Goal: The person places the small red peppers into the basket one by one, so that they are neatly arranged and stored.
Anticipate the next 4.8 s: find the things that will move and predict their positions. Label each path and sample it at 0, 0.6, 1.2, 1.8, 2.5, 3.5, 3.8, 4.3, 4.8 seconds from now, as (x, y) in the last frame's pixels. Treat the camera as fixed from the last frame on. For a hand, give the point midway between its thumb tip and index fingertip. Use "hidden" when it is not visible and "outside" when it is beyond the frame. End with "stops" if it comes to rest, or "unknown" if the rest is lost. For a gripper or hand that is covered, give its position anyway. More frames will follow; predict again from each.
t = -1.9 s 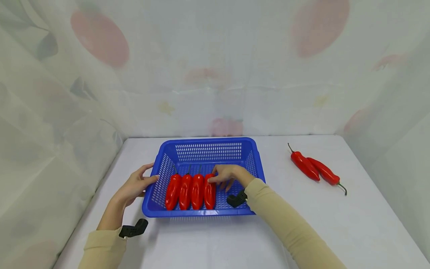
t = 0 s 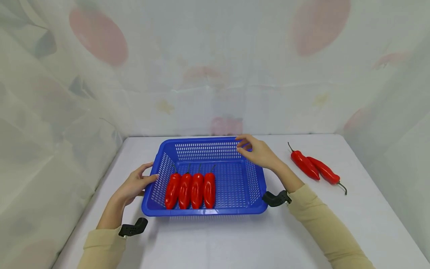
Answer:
red pepper with curved stem: (305, 165) (305, 165) (305, 165) (305, 165) (305, 165) (297, 165) (293, 165) (292, 166) (289, 166)
right hand: (232, 146) (254, 148) (284, 143) (301, 148) (303, 154) (295, 160) (292, 161) (290, 160) (287, 162)

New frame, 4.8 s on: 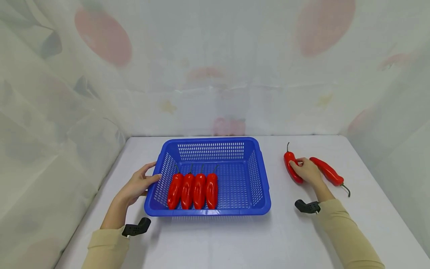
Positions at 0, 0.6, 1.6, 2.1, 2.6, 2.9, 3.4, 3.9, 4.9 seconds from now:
red pepper with curved stem: (292, 167) (291, 167) (285, 153) (278, 146) (270, 143) (264, 143) (252, 148) (242, 152) (229, 164)
right hand: (290, 163) (289, 162) (284, 146) (279, 136) (271, 131) (263, 132) (251, 137) (239, 142) (225, 153)

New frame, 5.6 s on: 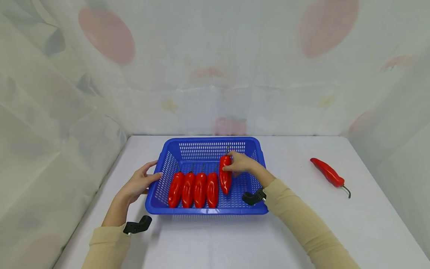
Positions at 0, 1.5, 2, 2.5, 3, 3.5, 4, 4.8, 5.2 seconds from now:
red pepper with curved stem: (225, 175) (225, 184) (224, 188) stops
right hand: (221, 163) (219, 174) (219, 178) (219, 180) (220, 180) (223, 171) (227, 159) (253, 147) (273, 145)

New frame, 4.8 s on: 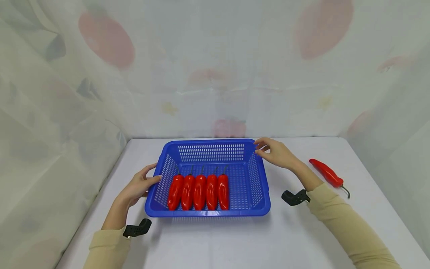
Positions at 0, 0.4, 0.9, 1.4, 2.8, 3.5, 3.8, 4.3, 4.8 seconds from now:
right hand: (251, 149) (271, 146) (295, 147) (312, 154) (323, 170) (318, 168) (322, 163) (336, 168) (337, 171)

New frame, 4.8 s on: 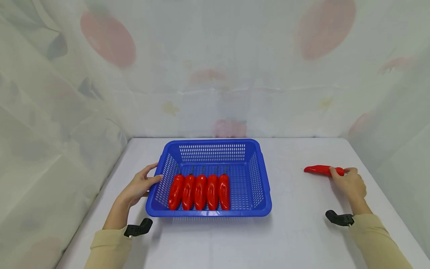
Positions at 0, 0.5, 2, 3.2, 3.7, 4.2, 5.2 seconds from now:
red pepper with green stem: (325, 170) (323, 169) (323, 172) (324, 173) (323, 173) (322, 168) (303, 156)
right hand: (338, 172) (335, 169) (324, 161) (322, 167) (322, 167) (321, 162) (302, 149)

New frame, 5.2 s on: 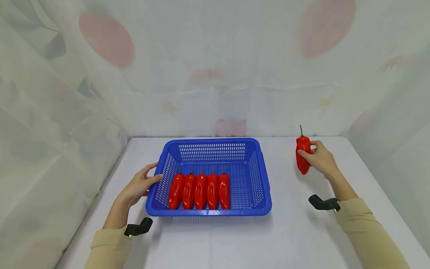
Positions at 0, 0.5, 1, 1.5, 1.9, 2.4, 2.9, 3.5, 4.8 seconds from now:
red pepper with green stem: (303, 155) (292, 149) (278, 144) (264, 144) (255, 147) (248, 157) (241, 164) (237, 171) (237, 185)
right hand: (302, 148) (292, 141) (277, 136) (262, 134) (252, 136) (242, 145) (235, 153) (229, 159) (228, 170)

